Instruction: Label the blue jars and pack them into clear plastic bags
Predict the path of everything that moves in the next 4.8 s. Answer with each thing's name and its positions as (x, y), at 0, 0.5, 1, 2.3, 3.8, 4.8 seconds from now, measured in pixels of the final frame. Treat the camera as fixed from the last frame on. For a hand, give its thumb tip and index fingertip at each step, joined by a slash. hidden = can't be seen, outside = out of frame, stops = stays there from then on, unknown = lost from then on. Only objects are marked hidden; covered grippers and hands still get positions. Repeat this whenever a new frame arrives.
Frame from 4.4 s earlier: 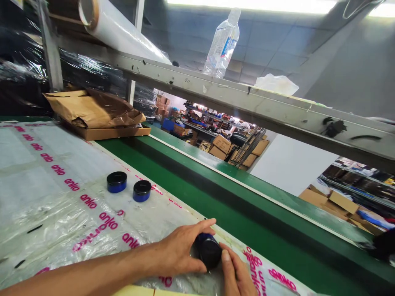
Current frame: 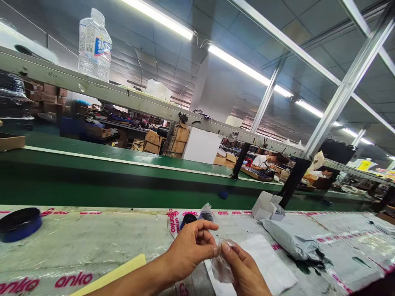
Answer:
clear plastic bag: (223, 263) (221, 263) (198, 227) (195, 219) (193, 215) (192, 221)
left hand: (223, 255)/(219, 231) (217, 261)/(214, 231) (181, 228)/(190, 210) (175, 223)/(186, 201) (179, 219)/(183, 199) (177, 222)/(187, 205)
right hand: (223, 243)/(215, 248) (215, 245)/(214, 255) (209, 228)/(212, 239) (202, 228)/(198, 229) (203, 222)/(198, 224) (201, 230)/(198, 232)

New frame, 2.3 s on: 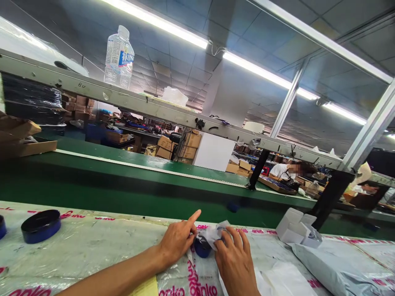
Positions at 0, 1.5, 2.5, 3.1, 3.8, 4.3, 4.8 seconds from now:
blue jar with black lid: (203, 245) (203, 245) (203, 245) (204, 242) (203, 235) (197, 243) (217, 212)
clear plastic bag: (210, 234) (208, 229) (207, 236) (204, 239) (204, 233) (196, 236) (218, 208)
left hand: (188, 236)/(201, 212) (193, 232)/(198, 209) (190, 235)/(202, 216) (187, 241)/(200, 217) (191, 218)/(200, 203) (188, 217)/(194, 207) (168, 225)/(171, 223)
right hand: (219, 247)/(214, 247) (220, 239)/(215, 241) (218, 248)/(214, 251) (213, 259)/(209, 261) (222, 224)/(219, 229) (196, 245)/(195, 239) (226, 202)/(222, 204)

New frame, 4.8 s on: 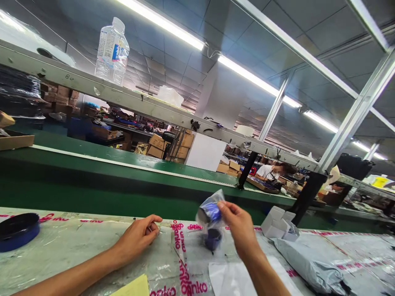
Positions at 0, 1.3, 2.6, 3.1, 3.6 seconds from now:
blue jar with black lid: (210, 213) hidden (235, 238) stops
clear plastic bag: (210, 209) hidden (236, 235) stops
blue jar with black lid: hidden (194, 200) (174, 267) (172, 277) (157, 287)
right hand: (219, 202)/(214, 205) (192, 195)/(195, 193) unknown

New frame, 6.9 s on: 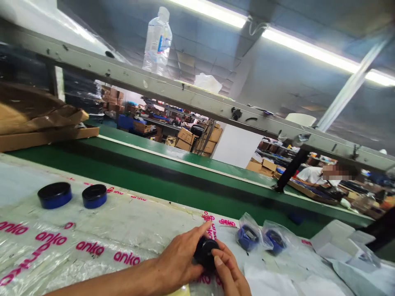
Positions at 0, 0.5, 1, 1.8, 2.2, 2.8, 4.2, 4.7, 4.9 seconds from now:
blue jar with black lid: (207, 253) (206, 250) (206, 250) (205, 249) (206, 248) (208, 253) (208, 243) (213, 240) (213, 241)
left hand: (200, 268)/(212, 224) (199, 261)/(211, 223) (199, 259)/(211, 222) (199, 261)/(212, 223) (204, 257)/(211, 224) (210, 256)/(209, 224) (209, 255)/(212, 219) (218, 248)/(222, 218) (239, 270)/(252, 243)
right hand: (218, 255)/(211, 254) (217, 253)/(211, 252) (217, 253)/(212, 252) (217, 256)/(212, 252) (217, 258)/(212, 253) (224, 258)/(218, 247) (242, 271)/(232, 260) outside outside

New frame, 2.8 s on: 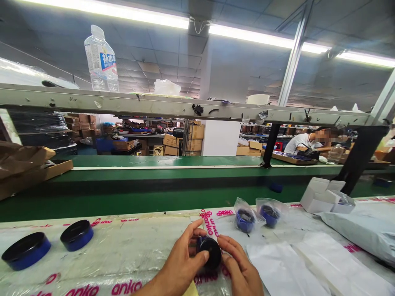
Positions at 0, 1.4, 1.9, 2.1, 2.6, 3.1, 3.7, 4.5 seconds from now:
blue jar with black lid: (209, 252) (207, 243) (211, 238) (211, 239) (212, 242) stops
clear plastic bag: hidden hidden hidden hidden (302, 275) (291, 281) (244, 256) (216, 225)
left hand: (209, 256)/(204, 223) (210, 254)/(206, 218) (216, 244)/(215, 213) (238, 259)/(243, 228) outside/(274, 249) (282, 291)/(264, 238) (229, 249)/(225, 224) (193, 238)/(198, 211)
right hand: (224, 252)/(217, 244) (239, 258)/(231, 251) (321, 289)/outside (325, 284)/(320, 288) (300, 273)/(303, 271) (277, 266)/(270, 269) (261, 253)/(267, 267) (226, 233)/(222, 234)

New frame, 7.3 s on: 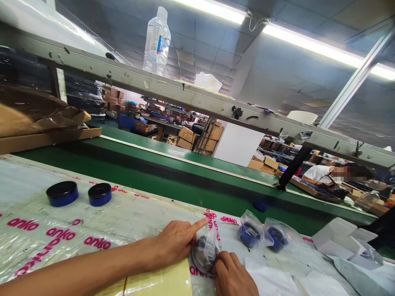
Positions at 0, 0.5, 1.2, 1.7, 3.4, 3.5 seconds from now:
blue jar with black lid: (204, 254) (210, 231) (204, 248) (207, 246) hidden hidden
clear plastic bag: (206, 247) (212, 228) (204, 243) (207, 241) hidden hidden
left hand: (183, 247)/(208, 219) (199, 227)/(201, 204) (200, 213)/(201, 203) (190, 220)/(190, 213) unknown

